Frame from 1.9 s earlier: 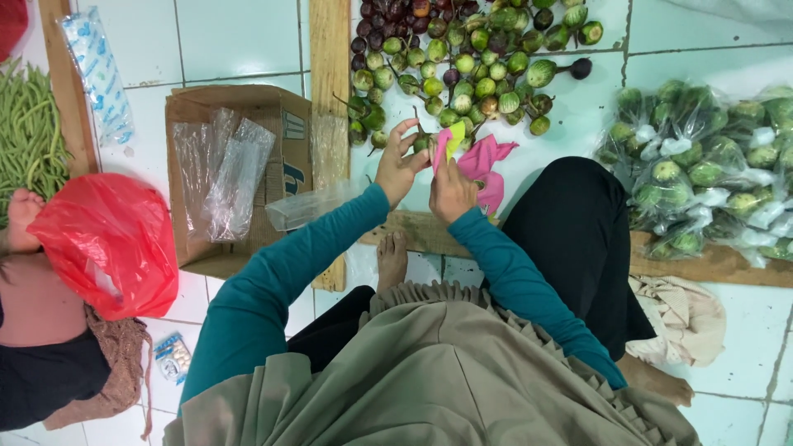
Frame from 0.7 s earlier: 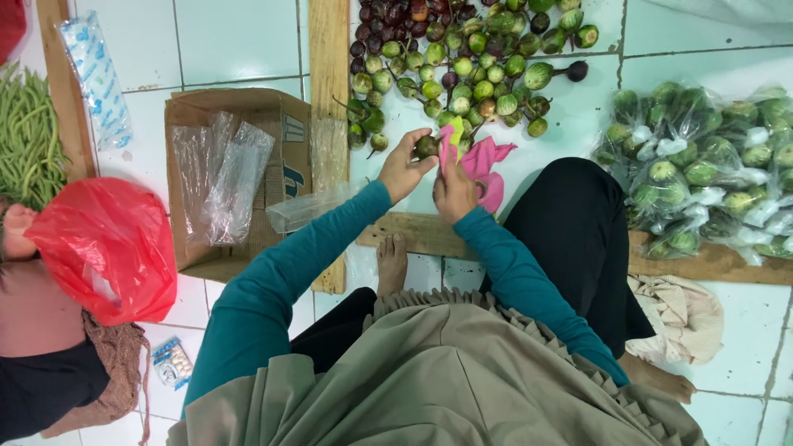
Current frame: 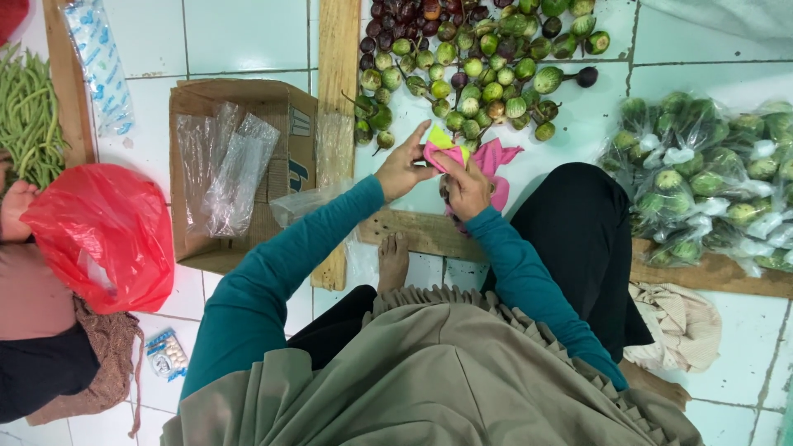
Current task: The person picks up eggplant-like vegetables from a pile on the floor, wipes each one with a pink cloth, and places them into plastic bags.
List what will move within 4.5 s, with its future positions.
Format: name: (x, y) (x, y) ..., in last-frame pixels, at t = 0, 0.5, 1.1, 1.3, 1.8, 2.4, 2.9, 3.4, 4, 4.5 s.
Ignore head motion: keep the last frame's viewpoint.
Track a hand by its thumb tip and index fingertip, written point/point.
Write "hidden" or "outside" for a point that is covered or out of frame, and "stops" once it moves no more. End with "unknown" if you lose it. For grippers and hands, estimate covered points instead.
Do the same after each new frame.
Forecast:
pink cloth: (481, 165) (481, 161) (481, 162) (480, 161) (477, 164) (483, 163) (458, 173) (451, 180) (447, 190) (394, 188)
round green eggplant: (430, 156) (435, 152) (433, 152) (429, 157) (422, 159) (419, 143) (410, 179) (408, 189) (423, 184) (371, 179)
clear plastic bag: (310, 204) (310, 204) (310, 204) (310, 204) (310, 204) (310, 204) (310, 204) (341, 202) (391, 183) (404, 159)
left hand: (438, 173)/(428, 120) (438, 166)/(443, 124) (439, 167)/(433, 112) (431, 171)/(424, 112) (435, 170)/(432, 108) (424, 144)/(422, 128) (409, 171)/(410, 170) (274, 188)/(272, 175) (376, 171)/(378, 170) (392, 150)/(393, 152)
right hand: (452, 169)/(434, 153) (459, 168)/(450, 145) (456, 171)/(446, 148) (454, 169)/(438, 149) (446, 177)/(431, 161) (438, 175)/(444, 148) (421, 179)/(421, 164) (420, 185)/(423, 177) (442, 186)/(450, 176) (383, 184)/(379, 174)

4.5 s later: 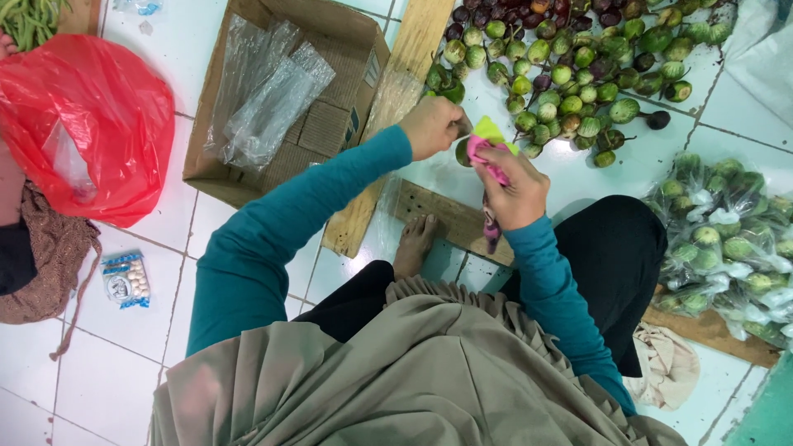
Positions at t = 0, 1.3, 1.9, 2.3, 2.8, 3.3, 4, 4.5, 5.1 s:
pink cloth: (488, 167) (461, 159) (500, 215) (487, 204) (514, 222) (488, 216) (532, 209) (529, 217) (546, 199)
clear plastic bag: (456, 142) (418, 137) (422, 133) (471, 101) stops
round purple eggplant: (658, 119) (658, 119) (658, 119) (658, 119) (655, 122) (719, 105) (553, 173) (556, 182) (537, 185)
left hand: (463, 129)/(461, 132) (415, 129)/(417, 125) (416, 103)/(419, 85) (555, 107)/(555, 97) (642, 132)/(645, 112) (700, 114)/(719, 93) (550, 181)/(543, 159) (548, 189)/(555, 165) (541, 178)/(547, 179)
right hand: (476, 160)/(479, 149) (458, 174)/(451, 145) (539, 183)/(551, 163) (507, 185)/(521, 164) (499, 192)/(499, 183) (510, 189)/(503, 184) (566, 174)/(566, 163) (570, 169)/(569, 158) (550, 189)/(557, 170)

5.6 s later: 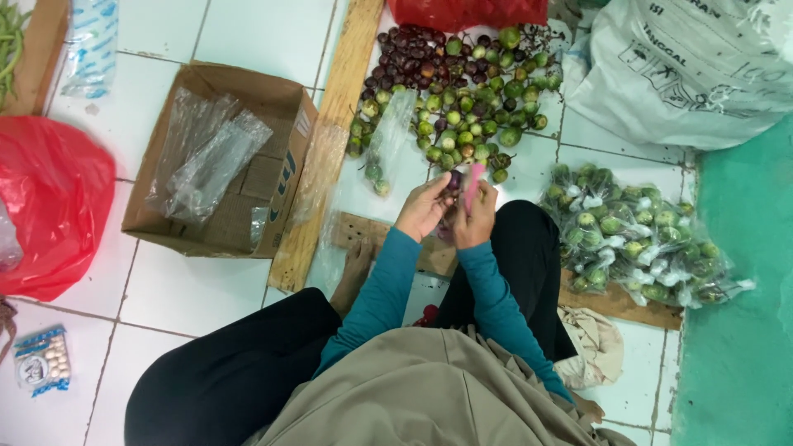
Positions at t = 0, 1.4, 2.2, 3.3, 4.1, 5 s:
pink cloth: (468, 196) (455, 202) (455, 214) (448, 211) stops
clear plastic bag: (389, 140) (389, 140) (389, 140) (391, 137) (395, 144) (379, 154)
round purple eggplant: (454, 181) (431, 175) (429, 196) (464, 190) (428, 88) (405, 115)
left hand: (449, 177)/(452, 179) (434, 179)/(427, 164) (429, 188)/(421, 176) (398, 87)/(411, 71) (408, 98)/(404, 101) (382, 119)/(380, 118)
right hand: (463, 194)/(463, 184) (460, 203)/(455, 195) (467, 190)/(480, 197) (476, 181)/(470, 185) (448, 72)/(439, 77) (412, 100)/(415, 104)

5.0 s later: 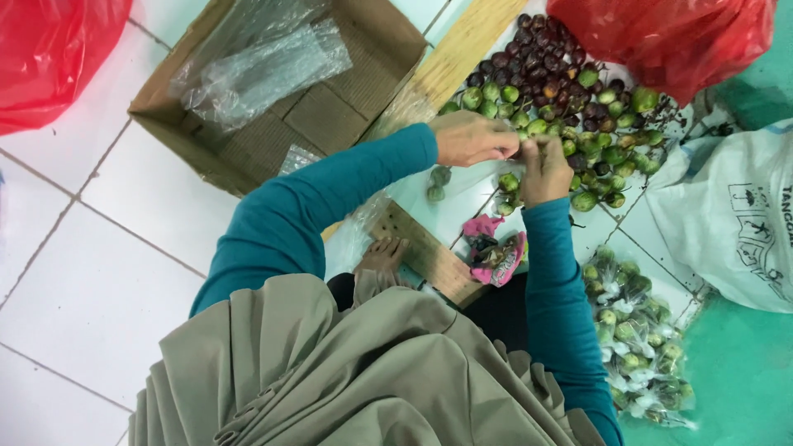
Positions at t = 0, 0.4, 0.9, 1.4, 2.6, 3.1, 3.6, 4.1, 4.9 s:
clear plastic bag: (468, 177) (471, 188) (475, 190) (484, 185) (486, 228) (476, 239) (474, 237) (472, 237) (464, 238)
left hand: (505, 156)/(506, 156) (490, 191)/(491, 181) (474, 189)/(475, 181) (467, 236)/(489, 155) (481, 268)/(461, 267) (468, 279)/(440, 268) (468, 273)/(449, 270) (464, 270)/(449, 270) (472, 222)/(459, 259)
right hand: (538, 140)/(534, 144) (493, 176)/(496, 185) (480, 193)/(481, 191) (480, 184)/(475, 183) (520, 220)/(537, 191) (540, 232)/(557, 189) (486, 255)/(555, 178) (560, 238)/(575, 182) (529, 217)/(532, 215)

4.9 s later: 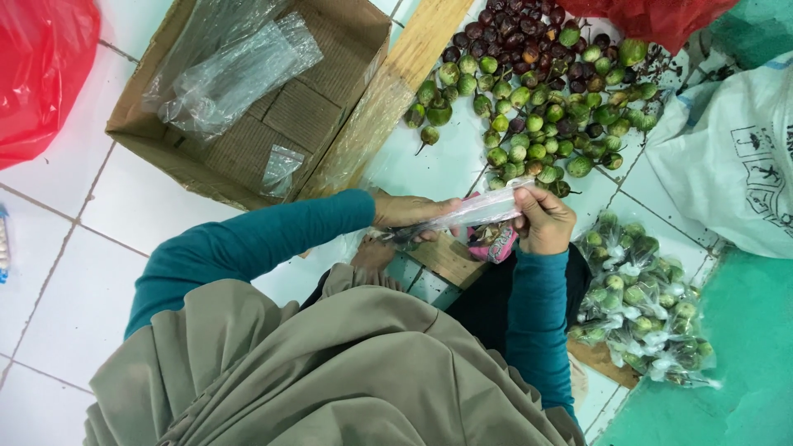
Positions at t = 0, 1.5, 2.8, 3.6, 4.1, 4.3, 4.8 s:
clear plastic bag: (455, 217) (453, 214) (420, 218) (454, 186) (461, 190) (462, 196) (463, 196)
left hand: (457, 199)/(451, 238) (459, 211)/(446, 225) (452, 206)/(425, 224) (453, 179)/(468, 167) (469, 199)/(462, 183) (466, 205)/(463, 196) (463, 181)/(459, 181)
right hand: (519, 188)/(523, 186) (466, 222)/(454, 190) (470, 237)/(470, 227) (464, 194)/(462, 186) (467, 194)/(468, 190) (469, 193)/(473, 189) (472, 191)/(496, 167)

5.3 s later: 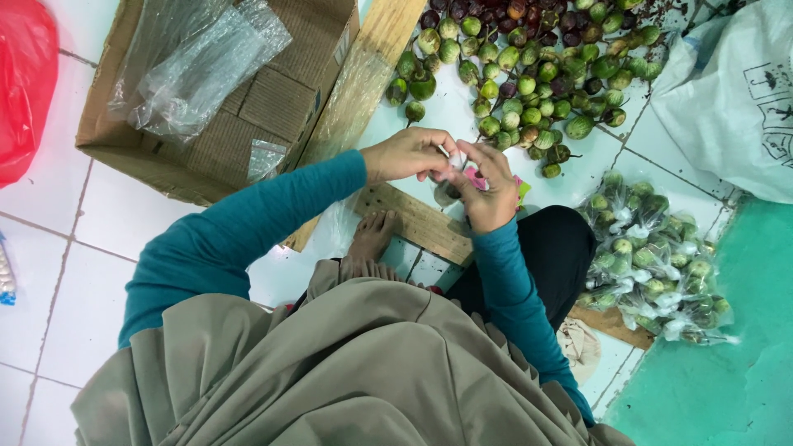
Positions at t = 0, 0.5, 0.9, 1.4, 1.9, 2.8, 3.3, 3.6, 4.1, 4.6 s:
pink cloth: (496, 185) (496, 185) (496, 185) (496, 185) (496, 185) (496, 185) (464, 197) (466, 201) (484, 196) (493, 202)
clear plastic bag: (451, 176) (497, 190) (587, 210) (611, 247) (609, 254) hidden hidden hidden hidden hidden
left hand: (446, 169)/(454, 166) (486, 183)/(507, 170) (575, 241)/(610, 202) (597, 245)/(625, 228) (585, 261)/(598, 246) (361, 160)/(372, 152) (408, 125)/(422, 116) (453, 135)/(461, 131) (512, 119)/(510, 113) (538, 153)/(550, 141)
right hand: (447, 171)/(463, 143) (514, 170)/(513, 171) (601, 201)/(604, 194) (625, 242)/(628, 235) (621, 263)/(631, 242) (424, 172)/(416, 157) (464, 210)/(466, 200) (464, 209)/(465, 199) (456, 232)/(474, 195) (450, 230)/(458, 198)

